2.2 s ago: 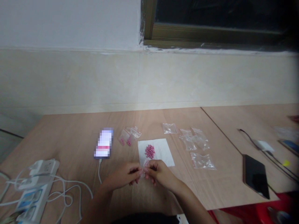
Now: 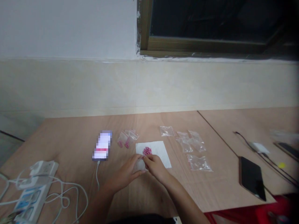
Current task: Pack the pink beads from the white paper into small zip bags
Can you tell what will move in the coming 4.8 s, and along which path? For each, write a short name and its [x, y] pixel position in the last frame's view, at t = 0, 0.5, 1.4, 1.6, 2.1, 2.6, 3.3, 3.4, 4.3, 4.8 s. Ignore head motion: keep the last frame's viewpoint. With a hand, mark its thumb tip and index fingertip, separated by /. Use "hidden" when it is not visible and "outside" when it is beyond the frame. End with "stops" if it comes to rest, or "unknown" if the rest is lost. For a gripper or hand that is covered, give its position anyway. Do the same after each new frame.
small clear zip bag: [141, 165] [130, 155] [132, 160] [133, 159] [138, 162] [135, 159] [138, 159] [135, 160] [137, 163] [134, 162]
left hand: [144, 173]/[143, 158] [133, 160]/[131, 151] [135, 167]/[134, 158] [136, 165]/[135, 156] [140, 167]/[140, 158] [138, 166]/[137, 156] [140, 164]/[140, 156] [139, 165]/[138, 156] [140, 167]/[140, 160] [137, 168]/[136, 159]
right hand: [141, 156]/[145, 166] [172, 147]/[171, 148] [151, 152]/[149, 153] [153, 153]/[150, 153] [141, 157]/[140, 159] [151, 145]/[151, 144] [143, 154]/[141, 154] [149, 151]/[146, 151] [140, 159]/[139, 160] [149, 145]/[149, 145]

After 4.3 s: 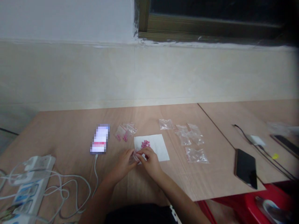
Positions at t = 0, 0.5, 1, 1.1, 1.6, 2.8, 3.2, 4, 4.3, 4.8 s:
right hand: [139, 153]/[137, 155] [148, 139]/[148, 138] [142, 146]/[142, 150] [138, 152]/[137, 156] [153, 150]/[150, 148] [144, 150]/[142, 150] [150, 142]/[148, 142] [143, 148]/[143, 149] [148, 144]/[146, 145] [150, 140]/[149, 144]

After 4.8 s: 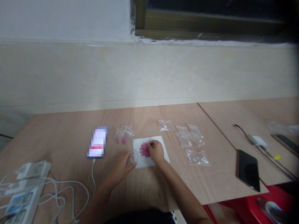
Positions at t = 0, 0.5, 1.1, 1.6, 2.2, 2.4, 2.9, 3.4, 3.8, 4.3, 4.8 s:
small clear zip bag: [133, 158] [137, 157] [131, 155] [131, 158] [137, 153] [134, 157] [139, 156] [140, 160] [139, 161] [137, 162] [142, 170]
left hand: [136, 163]/[135, 155] [137, 162]/[137, 153] [132, 160]/[133, 151] [134, 163]/[134, 154] [139, 159]/[135, 148] [138, 165]/[135, 152] [137, 167]/[137, 156] [135, 160]/[137, 157] [133, 159]/[135, 161] [132, 160]/[133, 163] [141, 164]/[141, 169]
right hand: [149, 142]/[148, 147] [140, 152]/[139, 154] [147, 143]/[145, 142] [150, 143]/[147, 139] [140, 157]/[140, 154] [141, 155]/[140, 156] [146, 152]/[145, 152] [144, 158]/[142, 160] [146, 156]/[147, 156] [143, 160]/[143, 160] [141, 163]/[142, 164]

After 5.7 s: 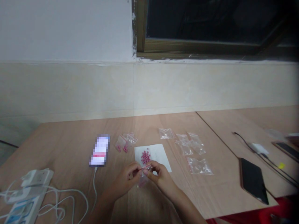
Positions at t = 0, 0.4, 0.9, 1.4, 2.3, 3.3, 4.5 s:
small clear zip bag: [143, 177] [142, 170] [134, 162] [129, 134] [130, 130] stops
small clear zip bag: [185, 148] [185, 148] [185, 148] [185, 148] hidden [140, 168] [141, 169]
left hand: [143, 171]/[141, 178] [137, 166]/[136, 171] [129, 157]/[129, 161] [125, 126]/[128, 127] [133, 146]/[137, 144] [138, 168]/[133, 174] [135, 171]/[142, 169]
right hand: [144, 170]/[145, 172] [145, 166]/[146, 167] [143, 159]/[142, 159] [181, 149]/[179, 143] unknown

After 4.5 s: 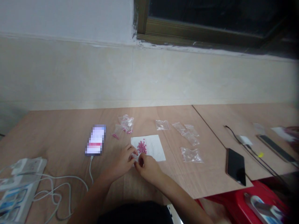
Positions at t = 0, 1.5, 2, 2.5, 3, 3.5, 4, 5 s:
small clear zip bag: [137, 158] [128, 151] [130, 152] [130, 150] [129, 153] [131, 152] [129, 151] [129, 149]
left hand: [131, 160]/[139, 158] [134, 159]/[132, 147] [134, 161]/[132, 149] [135, 157]/[133, 147] [133, 161]/[131, 150] [136, 160]/[134, 148] [133, 158]/[131, 147] [133, 156]/[131, 146]
right hand: [138, 162]/[138, 164] [144, 140]/[143, 142] [147, 142]/[144, 141] [139, 146]/[138, 147] [149, 146]/[146, 146] [141, 148]/[138, 147] [147, 143]/[144, 144] [144, 141]/[142, 141]

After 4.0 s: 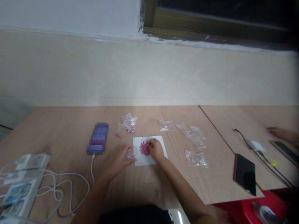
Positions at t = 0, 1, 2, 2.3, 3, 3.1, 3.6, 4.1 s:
right hand: [149, 144]/[147, 145] [146, 141]/[144, 142] [146, 142]/[145, 143] [138, 150]/[137, 152] [143, 143]/[142, 144] [143, 143]/[142, 143] [137, 146]/[135, 147] [150, 149]/[148, 147]

